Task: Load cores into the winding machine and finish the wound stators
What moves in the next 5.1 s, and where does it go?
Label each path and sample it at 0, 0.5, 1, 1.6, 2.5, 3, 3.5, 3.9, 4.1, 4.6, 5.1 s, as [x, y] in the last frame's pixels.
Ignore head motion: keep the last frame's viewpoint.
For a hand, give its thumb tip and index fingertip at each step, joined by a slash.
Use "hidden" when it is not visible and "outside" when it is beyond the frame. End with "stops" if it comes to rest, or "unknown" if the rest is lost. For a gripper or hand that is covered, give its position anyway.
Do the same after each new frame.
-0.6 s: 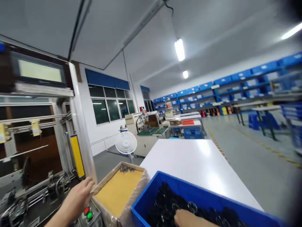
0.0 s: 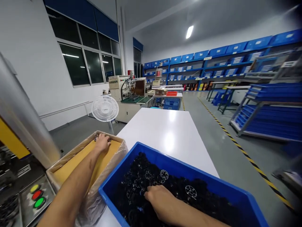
steel stator core: hidden [106, 137] outside outside outside outside outside outside outside outside outside
left hand: [111, 142]/[109, 138] [111, 137]/[109, 135] outside outside outside outside outside unknown
right hand: [158, 207]/[151, 204] [155, 203]/[150, 202] outside unknown

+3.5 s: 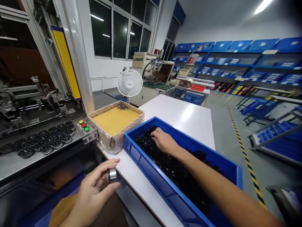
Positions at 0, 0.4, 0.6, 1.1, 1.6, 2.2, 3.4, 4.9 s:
steel stator core: [112, 175] [125, 182] [126, 183] [126, 183] [126, 185] [128, 193] hidden hidden
black plastic insulator cap: [109, 176] [121, 182] hidden hidden hidden hidden hidden hidden
black plastic insulator cap: [153, 134] [131, 184] [133, 184] [132, 184] [132, 187] [132, 196] hidden hidden
left hand: [116, 180]/[116, 165] [132, 193]/[129, 168] [134, 196]/[130, 170] [135, 196]/[130, 171] [132, 200]/[131, 173] [132, 208]/[138, 178] [106, 106]/[103, 102] [130, 200]/[125, 171]
right hand: [151, 140]/[149, 138] [138, 183]/[129, 177] [139, 185]/[131, 178] [137, 193]/[133, 181] [139, 195]/[132, 185] [137, 190]/[131, 169] [159, 156]/[153, 155] [134, 177]/[127, 176]

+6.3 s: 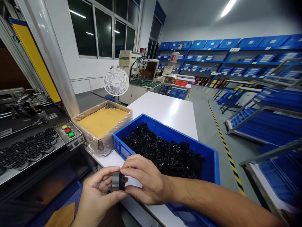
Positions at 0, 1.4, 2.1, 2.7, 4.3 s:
steel stator core: [116, 180] [112, 172] [104, 178] [112, 185] [115, 189]
black plastic insulator cap: [122, 182] [115, 173] [100, 180] [108, 186] hidden
black plastic insulator cap: hidden hidden [130, 149] [118, 185] [118, 190]
left hand: [128, 194]/[120, 169] [111, 174]/[110, 163] [111, 186]/[109, 168] [122, 196]/[117, 173] unknown
right hand: [125, 189]/[120, 174] [129, 144]/[130, 137] [132, 147]/[129, 146] [124, 190]/[116, 179] [118, 197]/[113, 177]

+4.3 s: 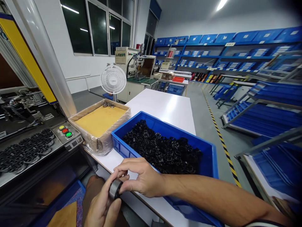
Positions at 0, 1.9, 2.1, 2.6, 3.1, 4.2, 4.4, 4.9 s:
steel stator core: [115, 189] outside outside hidden hidden outside stops
steel stator core: hidden hidden hidden hidden hidden [96, 140] [97, 137] [112, 191]
black plastic insulator cap: hidden hidden hidden hidden hidden hidden [143, 147] [116, 193]
right hand: [119, 197]/[113, 176] [129, 171]/[122, 161] [133, 152]/[130, 146] [143, 158]/[140, 157] unknown

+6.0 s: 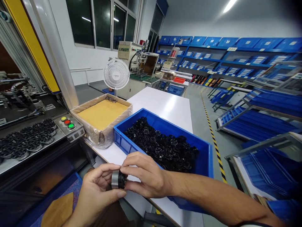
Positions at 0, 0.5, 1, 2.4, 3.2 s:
steel stator core: [115, 179] [113, 183] hidden hidden outside
black plastic insulator cap: [122, 180] [121, 187] hidden hidden hidden
left hand: [128, 192]/[119, 169] [125, 199]/[117, 171] unknown
right hand: [125, 189]/[120, 173] [124, 195]/[121, 179] [132, 135]/[133, 129] unknown

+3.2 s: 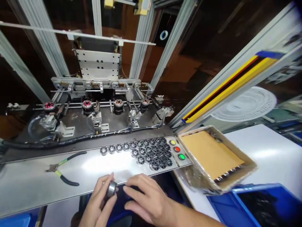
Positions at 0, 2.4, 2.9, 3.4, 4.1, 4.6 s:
green and black cutting pliers: [61, 168] outside hidden hidden [32, 119] [72, 113]
left hand: [112, 194]/[115, 175] [76, 178]/[74, 175] [76, 177]/[74, 176] [77, 178]/[75, 177] [76, 177]/[73, 175] [76, 167]/[73, 166]
right hand: [129, 206]/[125, 191] outside unknown

